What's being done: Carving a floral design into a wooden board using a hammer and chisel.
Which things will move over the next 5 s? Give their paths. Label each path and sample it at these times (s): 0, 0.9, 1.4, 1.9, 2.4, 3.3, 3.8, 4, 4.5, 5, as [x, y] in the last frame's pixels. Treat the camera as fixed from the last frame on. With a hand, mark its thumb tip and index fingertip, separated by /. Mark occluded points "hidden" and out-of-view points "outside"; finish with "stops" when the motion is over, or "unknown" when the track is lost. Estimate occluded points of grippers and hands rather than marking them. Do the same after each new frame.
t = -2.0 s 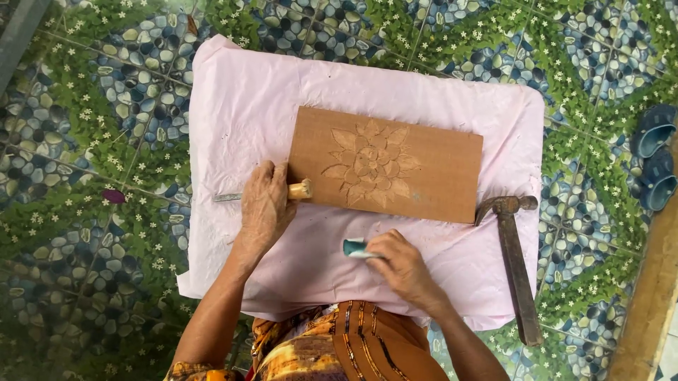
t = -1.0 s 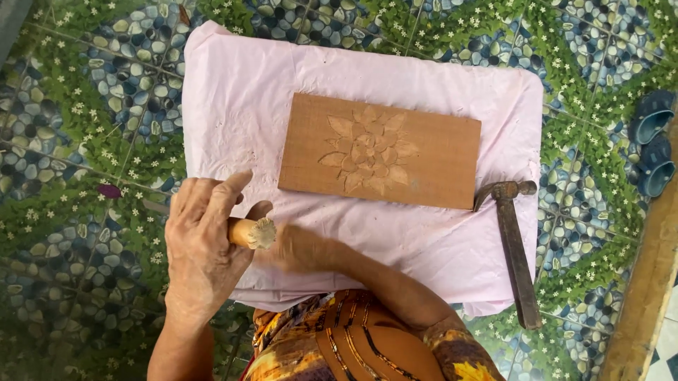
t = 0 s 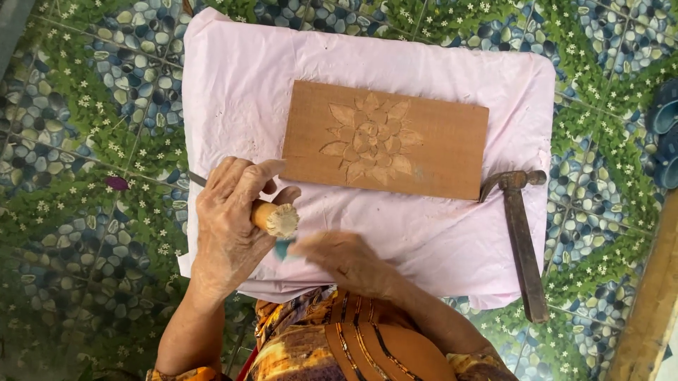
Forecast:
wooden-handled chisel: [242, 203] [431, 182] [455, 185] [455, 164] [446, 148] [437, 133] [436, 125] [437, 124] stops
claw hammer: [521, 235] [517, 240] [527, 225] [522, 228] [506, 226] [502, 224] [529, 180] [514, 176] [520, 165] [524, 150]
teal sandpaper piece: [283, 249] [333, 213] stops
left hand: [300, 194]/[285, 175] [465, 211]/[467, 186] [481, 200]/[484, 188] [485, 177]/[482, 166] [483, 154]/[471, 146] [460, 140]/[463, 122] [461, 124]/[462, 113] [461, 113]/[461, 111] [459, 117]/[460, 111] [465, 110]/[461, 109]
right hand: [313, 250]/[296, 243] [499, 232]/[521, 223] [522, 236]/[532, 232] [506, 239]/[506, 232] [492, 236]/[491, 229] [490, 234]/[489, 228] [518, 195]/[519, 179] [510, 185]/[514, 167] [516, 166]/[515, 153] [516, 160]/[516, 146]

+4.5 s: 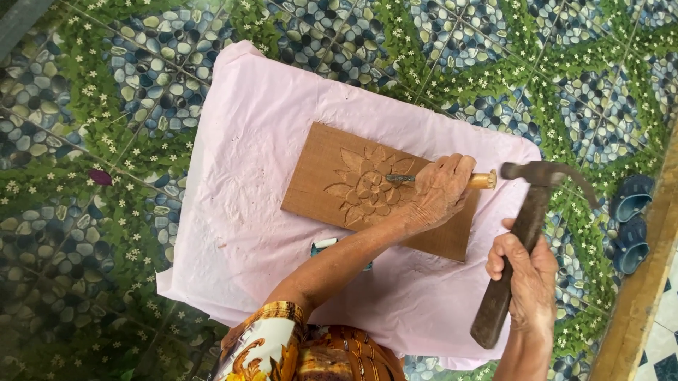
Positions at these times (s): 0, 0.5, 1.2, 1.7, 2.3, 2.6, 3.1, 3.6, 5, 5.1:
claw hammer: [520, 241] [526, 230] [515, 244] [513, 241] [519, 252] [527, 247] [514, 252] [509, 254] [515, 247] [503, 254]
right hand: [507, 235]/[507, 222] [508, 229]/[508, 216] [505, 239]/[501, 226] [504, 236]/[502, 226] [505, 247]/[502, 234] [510, 246]/[507, 233] [499, 250]/[497, 236] [496, 254]/[494, 241] [497, 248]/[495, 239] [488, 251]/[485, 241]

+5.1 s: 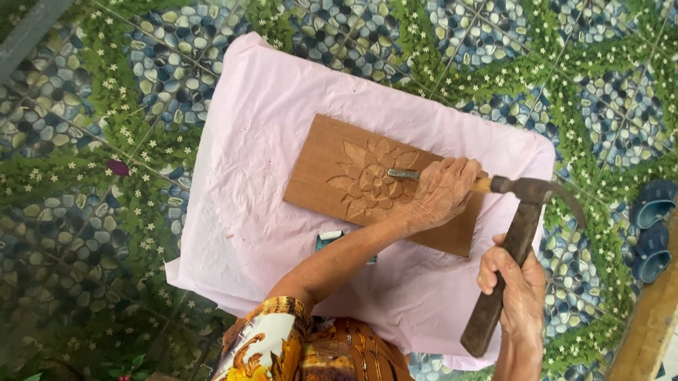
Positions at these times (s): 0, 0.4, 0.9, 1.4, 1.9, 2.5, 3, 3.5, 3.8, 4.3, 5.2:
left hand: [466, 178]/[472, 175] [467, 178]/[472, 175] [462, 175]/[470, 174] [463, 174]/[469, 174] [456, 178]/[469, 173] [460, 172]/[466, 170] [461, 167]/[462, 168] [463, 168]/[459, 169] [466, 166]/[459, 167] [463, 177]/[463, 168] [453, 181]/[460, 169]
right hand: [498, 249]/[496, 239] [512, 249]/[505, 238] [503, 249]/[496, 240] [507, 245]/[502, 236] [506, 249]/[498, 238] [510, 246]/[502, 236] [496, 247]/[490, 237] [498, 243]/[495, 235] [497, 243]/[493, 234] [509, 242]/[503, 233] [494, 249]/[488, 238]

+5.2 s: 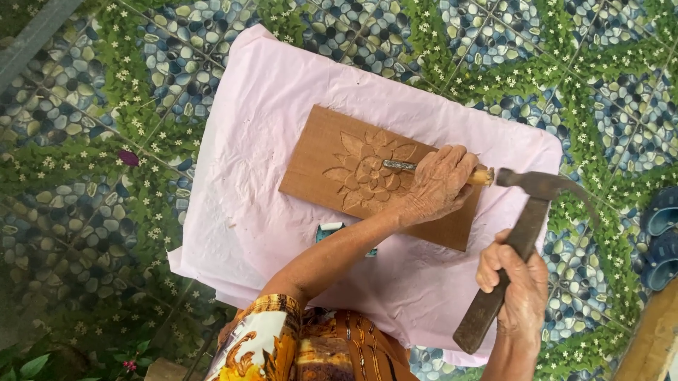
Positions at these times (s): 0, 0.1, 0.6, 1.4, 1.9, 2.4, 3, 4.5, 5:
wooden-handled chisel: [438, 170] [437, 170] [432, 172] [433, 197] [412, 204] [436, 197] [430, 185] stops
claw hammer: [516, 249] [530, 243] [501, 252] [492, 269] [449, 256] [442, 254] [440, 248] [486, 279] [500, 285]
left hand: [461, 180]/[469, 168] [461, 182]/[469, 169] [459, 186]/[464, 173] [465, 215]/[464, 203] [461, 241]/[449, 210] [478, 216]/[469, 204] [471, 199]/[460, 191] [478, 187]/[459, 188] [476, 184]/[460, 189]
right hand: [501, 249]/[496, 238] [512, 246]/[507, 238] [489, 250]/[486, 242] [478, 265]/[479, 257] [432, 258]/[456, 250] [424, 259]/[457, 245] [425, 257]/[457, 245] [475, 280]/[469, 264] [488, 287]/[482, 270]

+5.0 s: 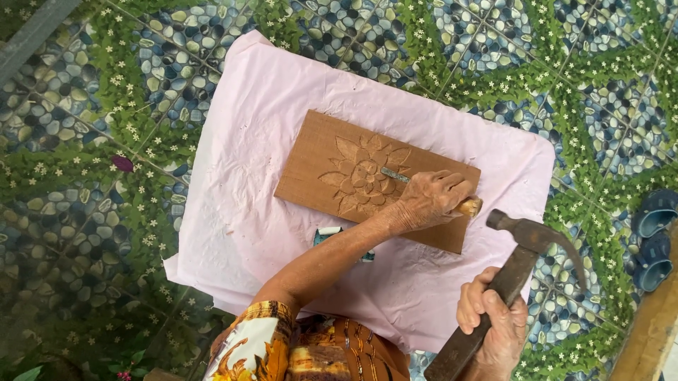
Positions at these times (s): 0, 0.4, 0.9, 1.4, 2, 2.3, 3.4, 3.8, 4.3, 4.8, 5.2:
claw hammer: [500, 291] [511, 287] [494, 282] [505, 278] [490, 283] [494, 281] [501, 279] [496, 272] [482, 284] [457, 288] [453, 290]
left hand: [475, 190]/[459, 195] [471, 186]/[459, 194] [476, 189]/[462, 189] [478, 195]/[460, 192] [475, 196]/[459, 192] [467, 195]/[458, 194] [467, 194]/[455, 193] [458, 192]/[456, 191] [465, 198]/[456, 190] [469, 195]/[452, 192] [463, 199]/[452, 192]
right hand: [489, 293]/[482, 276] [494, 288]/[489, 274] [485, 278]/[479, 264] [491, 276]/[487, 266] [481, 274]/[476, 262] [483, 275]/[478, 265] [492, 277]/[485, 267] [487, 270]/[480, 260] [474, 275]/[472, 265] [451, 272]/[448, 265] [447, 272]/[444, 266]

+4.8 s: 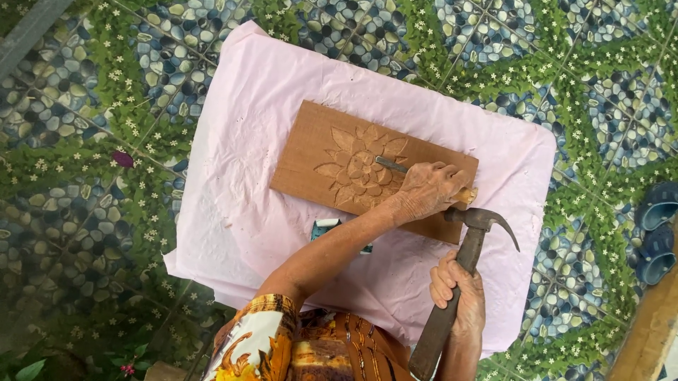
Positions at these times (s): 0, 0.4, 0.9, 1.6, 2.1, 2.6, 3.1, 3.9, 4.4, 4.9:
claw hammer: [457, 280] [453, 282] [454, 281] [469, 278] [490, 269] [480, 274] [479, 277] [481, 275] [491, 280] [477, 285]
left hand: [469, 188]/[452, 185] [463, 192]/[452, 185] [461, 188]/[444, 176] [453, 189]/[443, 179] [453, 193]/[443, 178] [452, 193]/[443, 177] [451, 195]/[443, 180] [448, 197]/[437, 184] [445, 201]/[436, 186] [437, 207]/[434, 190]
right hand: [451, 265]/[448, 257] [448, 265]/[444, 259] [448, 264]/[444, 258] [465, 270]/[460, 258] [478, 263]/[478, 257] [471, 267]/[468, 258] [466, 269]/[465, 260] [469, 270]/[469, 263] [478, 276]/[476, 269] [466, 280]/[463, 272]

